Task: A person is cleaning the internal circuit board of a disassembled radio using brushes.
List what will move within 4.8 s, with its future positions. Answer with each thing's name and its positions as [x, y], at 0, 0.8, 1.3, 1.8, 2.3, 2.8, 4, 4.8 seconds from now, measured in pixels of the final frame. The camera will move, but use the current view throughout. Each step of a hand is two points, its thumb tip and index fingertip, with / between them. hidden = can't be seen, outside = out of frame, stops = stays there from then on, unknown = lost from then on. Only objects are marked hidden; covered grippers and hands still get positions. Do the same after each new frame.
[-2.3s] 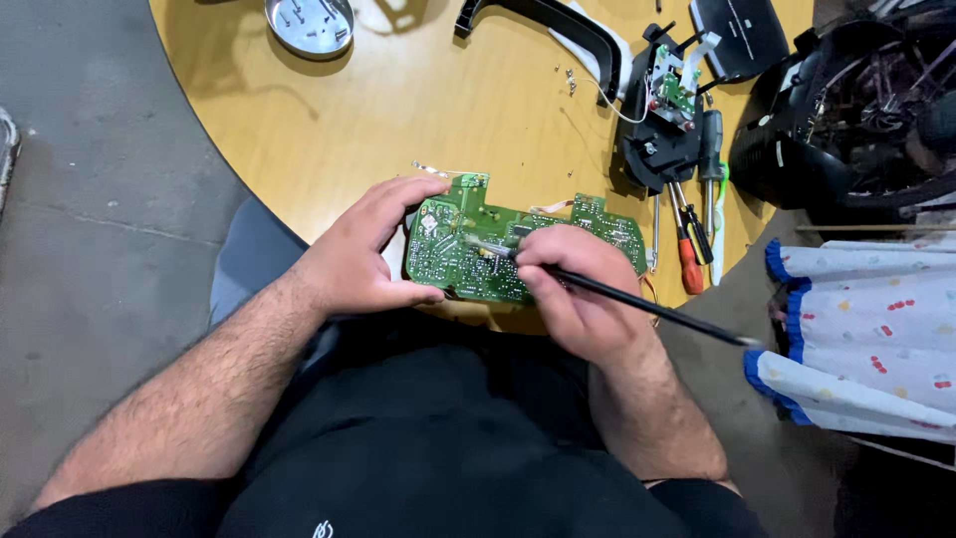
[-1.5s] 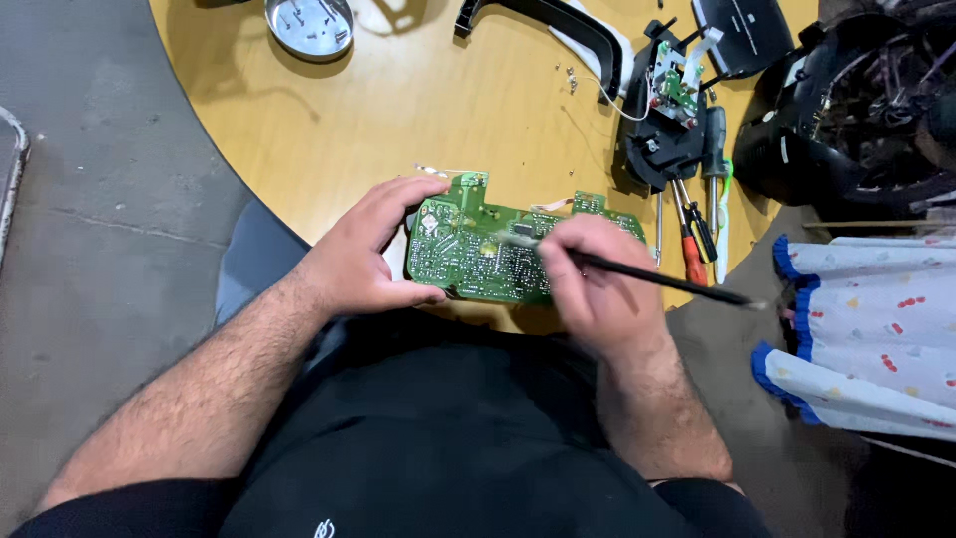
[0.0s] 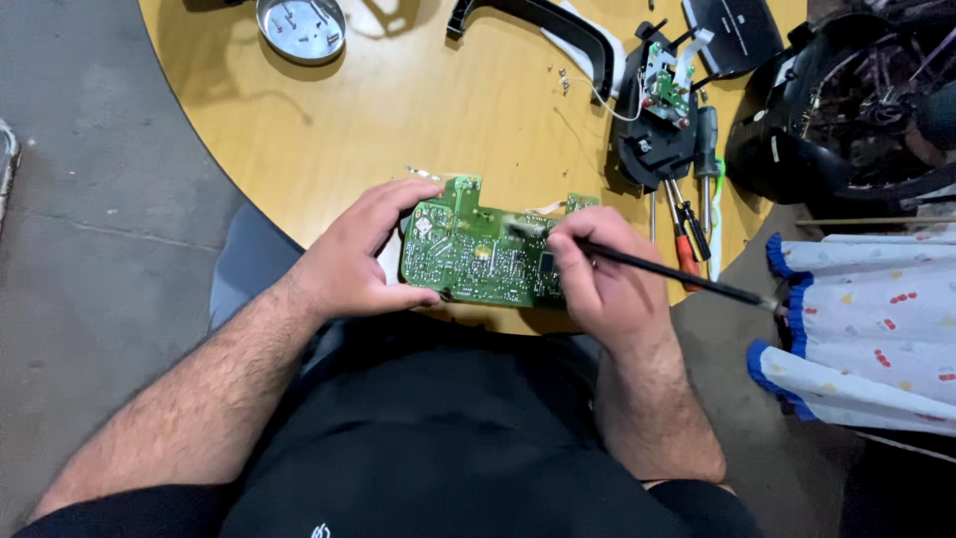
long black-handled paintbrush: [641, 265] [672, 264] [626, 293] [653, 285] [626, 305] [631, 303] [616, 333] [591, 349]
right hand: [555, 234]/[555, 240] [591, 236]/[588, 253] [538, 265]/[540, 278] [574, 260]/[565, 271] [553, 277]/[547, 286] [556, 272]/[544, 278] [534, 307]/[541, 321] [515, 316]/[512, 323]

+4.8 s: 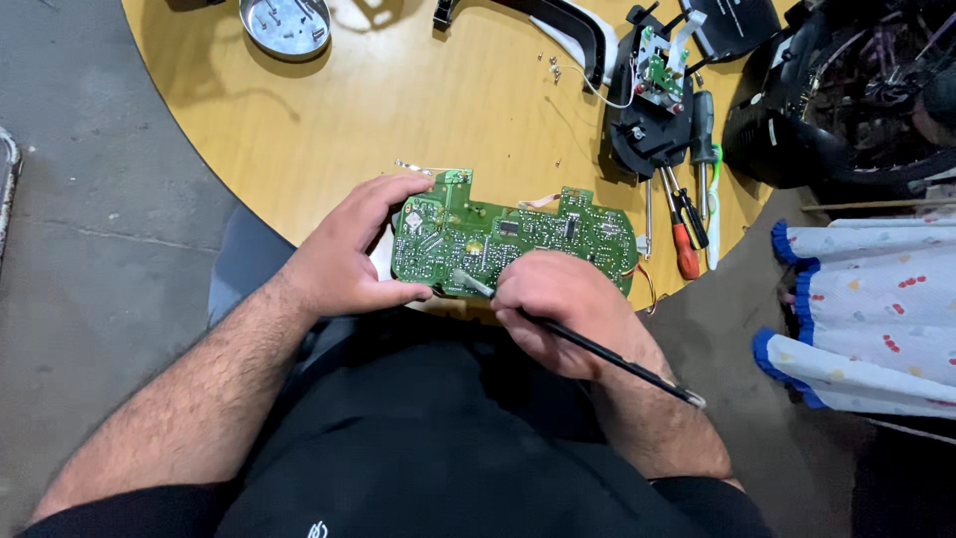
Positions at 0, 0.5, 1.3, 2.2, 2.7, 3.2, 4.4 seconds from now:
long black-handled paintbrush: [580, 341] [630, 326] [645, 322] [639, 318] [637, 334] [633, 333] [664, 291]
right hand: [502, 310]/[501, 316] [540, 298]/[534, 307] [554, 301]/[554, 318] [564, 284]/[548, 286] [551, 312]/[539, 319] [544, 319]/[533, 326] [589, 274]/[575, 266]

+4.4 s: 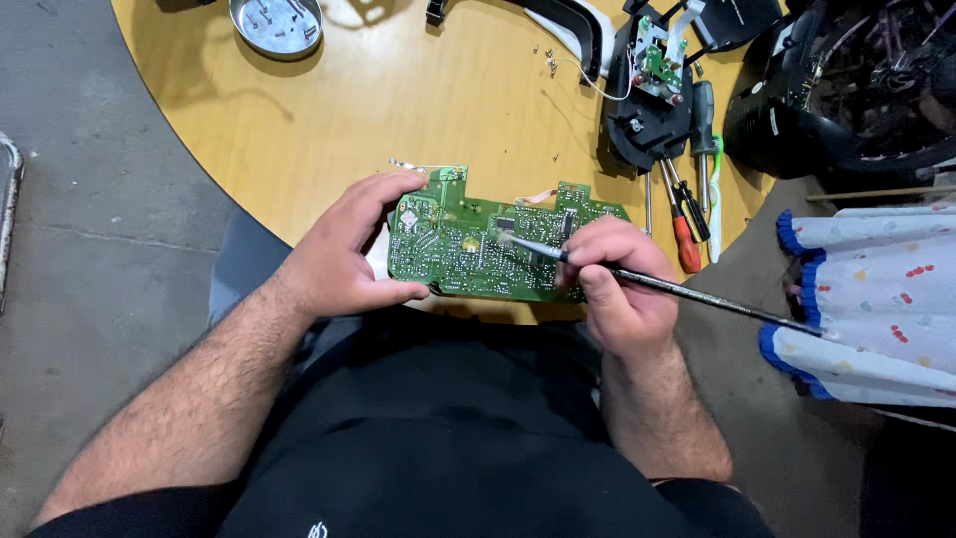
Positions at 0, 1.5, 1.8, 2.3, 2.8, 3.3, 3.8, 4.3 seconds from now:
long black-handled paintbrush: [662, 285] [642, 278] [647, 285] [638, 269] [614, 281] [626, 274] [652, 267] [545, 338]
right hand: [585, 269]/[572, 261] [527, 259]/[525, 260] [525, 262]/[525, 268] [536, 243]/[546, 263] [526, 258]/[536, 272] [523, 249]/[530, 259] [540, 250]/[539, 256] [526, 292]/[523, 283]

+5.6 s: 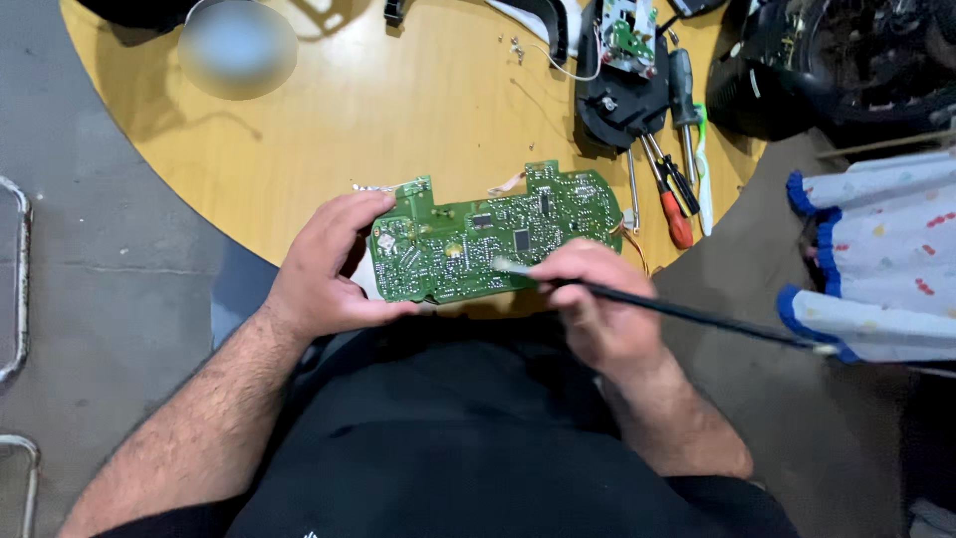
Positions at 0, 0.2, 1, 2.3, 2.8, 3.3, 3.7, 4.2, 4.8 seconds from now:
long black-handled paintbrush: [662, 306] [627, 316] [636, 315] [604, 346] [637, 333] [686, 300] [654, 319] [724, 296] [761, 290]
right hand: [558, 303]/[527, 274] [527, 290]/[524, 282] [541, 294]/[540, 290] [514, 310]/[520, 313] [545, 304]/[546, 304] [592, 262]/[588, 263] [552, 288]/[552, 289] [635, 268]/[635, 270] [668, 260]/[668, 258]

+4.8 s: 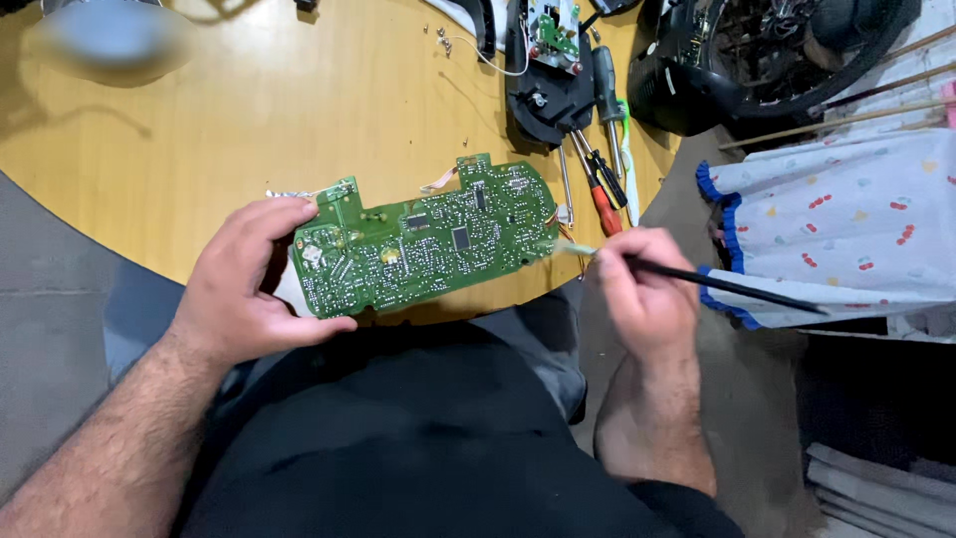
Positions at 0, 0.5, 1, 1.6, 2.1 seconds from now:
long black-handled paintbrush: [689, 276] [660, 304] [671, 262] [629, 291] [667, 263]
right hand: [605, 252]/[605, 251] [564, 276]/[561, 273] [587, 238]/[588, 241] [542, 265]/[538, 266] [583, 232]/[583, 233]

